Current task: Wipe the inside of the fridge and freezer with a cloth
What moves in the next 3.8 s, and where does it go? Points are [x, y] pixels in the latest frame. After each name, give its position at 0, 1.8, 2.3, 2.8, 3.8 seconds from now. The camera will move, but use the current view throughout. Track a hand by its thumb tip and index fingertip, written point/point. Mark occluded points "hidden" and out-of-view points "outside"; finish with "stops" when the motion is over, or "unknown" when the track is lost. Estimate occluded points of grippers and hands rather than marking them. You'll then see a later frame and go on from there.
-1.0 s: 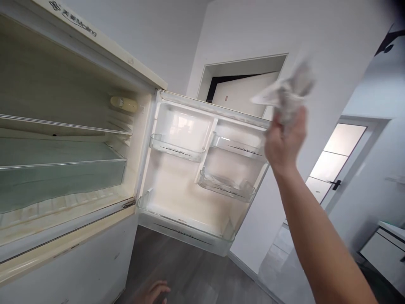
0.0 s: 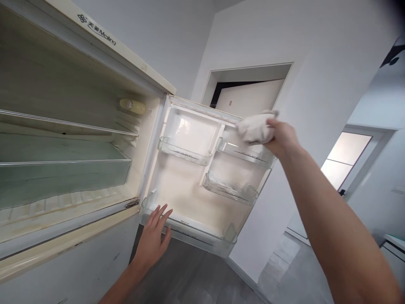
white cleaning cloth: [256, 128] [254, 142] [247, 145] [293, 144] [259, 169]
right hand: [268, 121]/[263, 118] [248, 143]/[249, 146] [245, 144]/[256, 144] [282, 164]/[279, 147] [263, 183]/[247, 172]

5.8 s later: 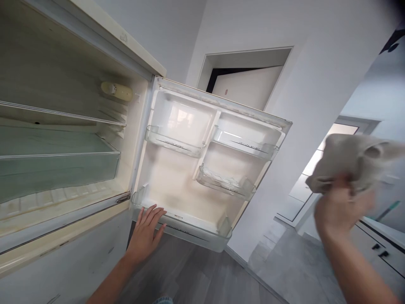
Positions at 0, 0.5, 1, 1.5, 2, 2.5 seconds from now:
white cleaning cloth: [349, 162] [263, 181] [227, 182] [240, 188] [228, 195] [211, 194]
right hand: [335, 173]/[334, 164] [256, 192]/[257, 181] [215, 189]/[215, 175] [226, 205]/[224, 189] [238, 191]/[233, 181] [217, 189]/[217, 186]

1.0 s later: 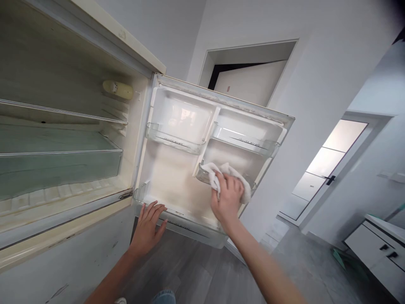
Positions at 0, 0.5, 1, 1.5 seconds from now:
white cleaning cloth: [227, 178] [240, 184] [227, 191] [211, 190]
right hand: [214, 186]/[214, 171] [225, 201]/[224, 186] [237, 188]/[232, 178] [217, 186]/[217, 183]

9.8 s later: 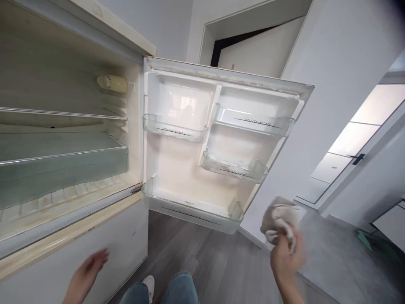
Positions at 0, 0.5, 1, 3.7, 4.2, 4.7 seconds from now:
white cleaning cloth: [281, 220] [239, 227] [174, 215] hidden [360, 11] [276, 150]
left hand: [110, 238]/[112, 238] [148, 187]/[144, 184] [150, 190]/[146, 186] unknown
right hand: [280, 230]/[280, 222] [236, 228]/[241, 221] [176, 213]/[173, 215] unknown

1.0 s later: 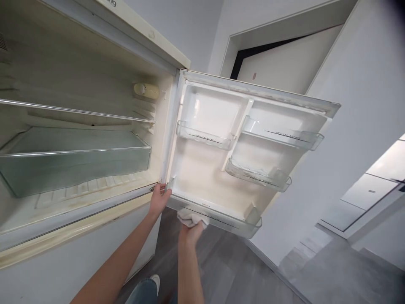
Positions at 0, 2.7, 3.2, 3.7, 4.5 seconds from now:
white cleaning cloth: [192, 218] hidden outside [308, 165] [259, 227]

